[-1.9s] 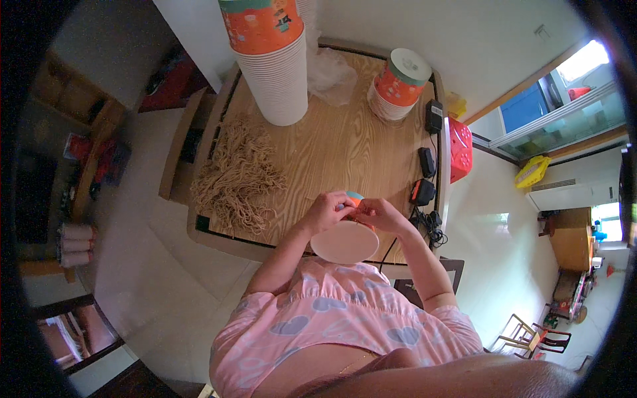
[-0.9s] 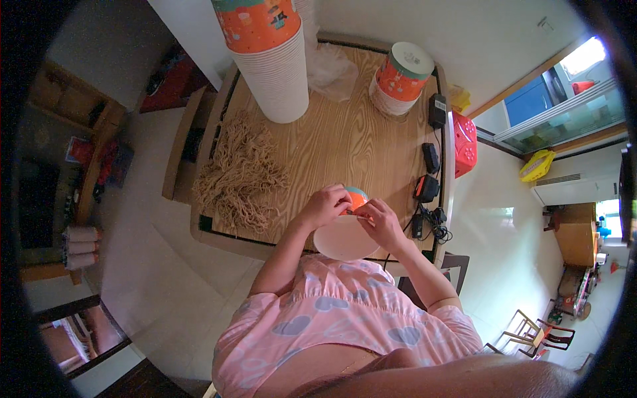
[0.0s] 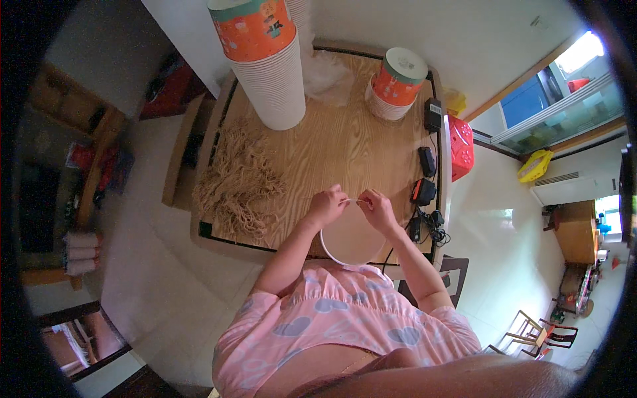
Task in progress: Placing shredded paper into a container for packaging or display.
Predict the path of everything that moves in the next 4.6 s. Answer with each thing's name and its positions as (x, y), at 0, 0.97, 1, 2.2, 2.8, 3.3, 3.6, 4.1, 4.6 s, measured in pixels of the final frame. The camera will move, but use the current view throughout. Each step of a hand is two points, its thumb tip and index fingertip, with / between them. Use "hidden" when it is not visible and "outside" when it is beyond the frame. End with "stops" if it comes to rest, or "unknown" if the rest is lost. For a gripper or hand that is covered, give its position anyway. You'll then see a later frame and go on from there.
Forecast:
orange and white paper bucket: (352, 232) (343, 210) (342, 206) (348, 223) (347, 220) (344, 228) stops
piece of brown twine: (352, 202) hidden hidden hidden (341, 209) (358, 220) (350, 223) (355, 221) (361, 219)
left hand: (347, 204)/(343, 201) (354, 181)/(351, 181) (353, 177)/(350, 177) (357, 201)/(358, 199) (335, 204)/(339, 200) (361, 221)/(359, 217) (332, 223)/(333, 216) (370, 237)/(369, 212) (362, 224)/(359, 207)
right hand: (360, 203)/(363, 199) (375, 203)/(375, 191) (375, 203)/(375, 190) (380, 224)/(378, 225) (373, 210)/(377, 199) (361, 226)/(365, 199) (372, 224)/(370, 223) (362, 228)/(361, 223) (369, 223)/(370, 220)

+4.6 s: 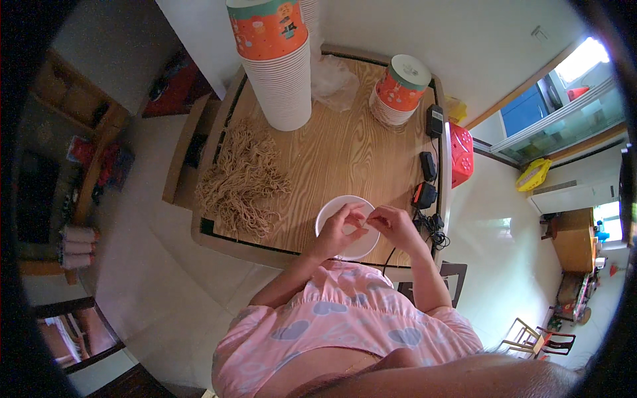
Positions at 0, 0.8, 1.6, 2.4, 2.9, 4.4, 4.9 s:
orange and white paper bucket: (347, 227) (348, 228) (348, 228) (347, 228) (346, 227) (334, 224) (336, 222)
piece of brown twine: (364, 219) (364, 217) (364, 215) (363, 210) hidden (355, 200) (360, 195)
left hand: (365, 224)/(363, 207) (370, 221)/(368, 215) (363, 217)/(362, 216) (361, 213)/(361, 211) (349, 206)/(350, 206) (349, 205)/(349, 205) (355, 203)/(353, 193)
right hand: (372, 223)/(372, 220) (371, 219)/(372, 217) (371, 216)/(371, 215) (369, 213)/(369, 213) (365, 208)/(361, 198) (358, 198)/(353, 200) (365, 194)/(365, 192)

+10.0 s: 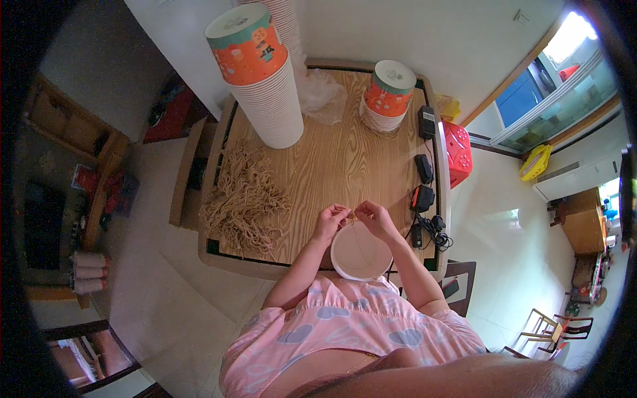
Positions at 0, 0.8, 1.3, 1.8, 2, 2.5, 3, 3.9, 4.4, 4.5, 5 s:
orange and white paper bucket: (361, 251) (364, 251) (364, 250) (364, 250) (364, 250) (363, 250) (365, 250) (369, 248) stops
piece of brown twine: (352, 217) (337, 232) (352, 237) (348, 233) (343, 230) (351, 235) (350, 234) (352, 232) (350, 227) (350, 226) (348, 221)
right hand: (358, 214)/(359, 213) (338, 242)/(339, 238) (359, 241)/(363, 235) (351, 249)/(345, 244) (345, 252)/(339, 247) (357, 257)/(358, 254) (348, 262)/(344, 264) (352, 247)/(351, 243) (327, 260)/(328, 256) (324, 265)/(321, 258) (354, 226)/(353, 221)

